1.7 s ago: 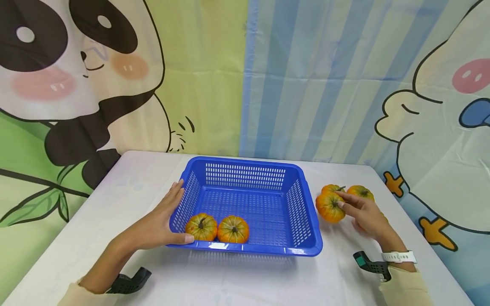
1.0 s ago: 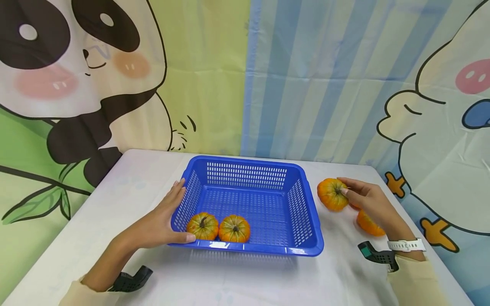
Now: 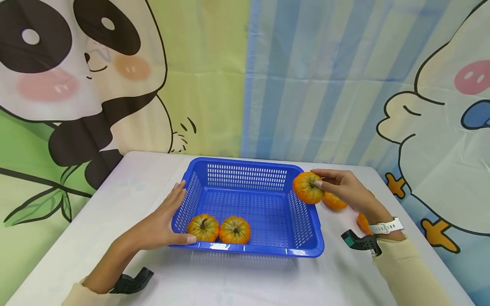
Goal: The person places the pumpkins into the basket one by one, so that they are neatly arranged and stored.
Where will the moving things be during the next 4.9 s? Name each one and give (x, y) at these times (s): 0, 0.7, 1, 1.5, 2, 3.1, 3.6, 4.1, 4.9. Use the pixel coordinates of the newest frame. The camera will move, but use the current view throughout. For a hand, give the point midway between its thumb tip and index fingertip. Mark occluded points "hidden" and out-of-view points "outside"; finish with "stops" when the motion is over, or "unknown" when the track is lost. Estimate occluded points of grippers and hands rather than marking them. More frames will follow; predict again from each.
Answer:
small orange pumpkin: (309, 188) (296, 188) (289, 190) (280, 195) (272, 200) (263, 219) (264, 226) (267, 233) (269, 234)
right hand: (313, 179) (298, 179) (290, 180) (279, 185) (269, 190) (257, 209) (257, 217) (259, 225) (259, 224)

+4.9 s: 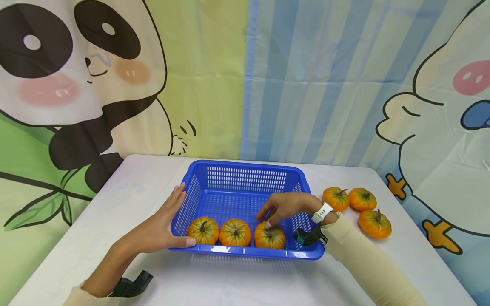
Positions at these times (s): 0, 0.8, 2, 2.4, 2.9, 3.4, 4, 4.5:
right hand: (259, 225) (263, 197) (299, 175) (314, 166) (321, 172) (330, 174) (340, 176) (349, 178)

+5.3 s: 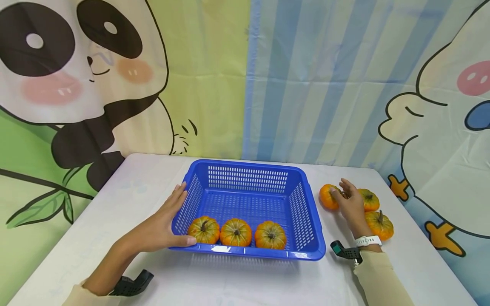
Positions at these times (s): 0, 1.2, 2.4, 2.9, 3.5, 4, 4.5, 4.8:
small orange pumpkin: (332, 197) (322, 198) (324, 196) (330, 184) (322, 166) (305, 158) (286, 159) (275, 160)
right hand: (337, 184) (326, 189) (330, 187) (338, 176) (327, 157) (309, 149) (287, 150) (276, 152)

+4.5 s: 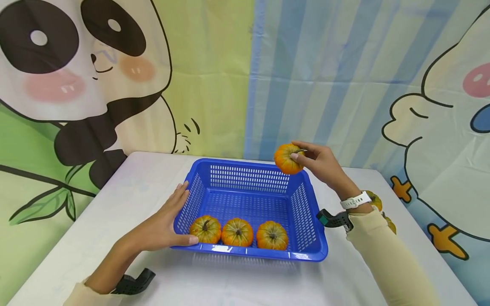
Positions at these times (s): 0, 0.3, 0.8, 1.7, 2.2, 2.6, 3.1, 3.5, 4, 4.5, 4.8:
small orange pumpkin: (289, 159) (278, 160) (262, 166) (233, 177) (224, 191) (219, 197) (213, 202) stops
right hand: (290, 150) (279, 152) (260, 156) (229, 168) (217, 184) (211, 191) (207, 197) (210, 199) (212, 196) (219, 188) (222, 185)

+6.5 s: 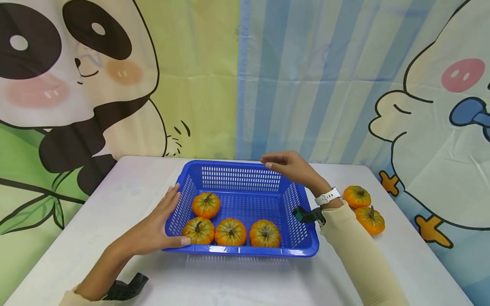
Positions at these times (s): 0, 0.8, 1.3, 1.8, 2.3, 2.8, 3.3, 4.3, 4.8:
small orange pumpkin: (369, 221) (369, 221) (369, 221) (369, 221) (369, 221) (369, 221) (371, 221) (360, 219) (342, 211)
right hand: (262, 162) (296, 169) (307, 176) (333, 182) (363, 191) (368, 208) (371, 208) (361, 208) (340, 200)

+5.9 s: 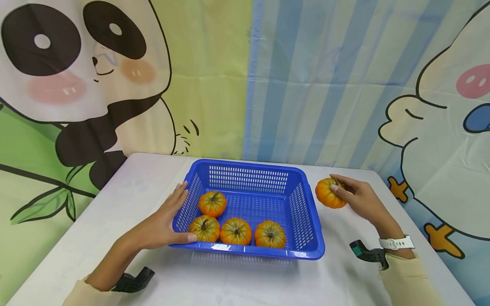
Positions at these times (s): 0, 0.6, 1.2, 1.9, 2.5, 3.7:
small orange pumpkin: (332, 193) (317, 187) (299, 181) (276, 181) (261, 182) (241, 195)
right hand: (330, 181) (314, 177) (295, 172) (269, 172) (253, 176) (233, 188)

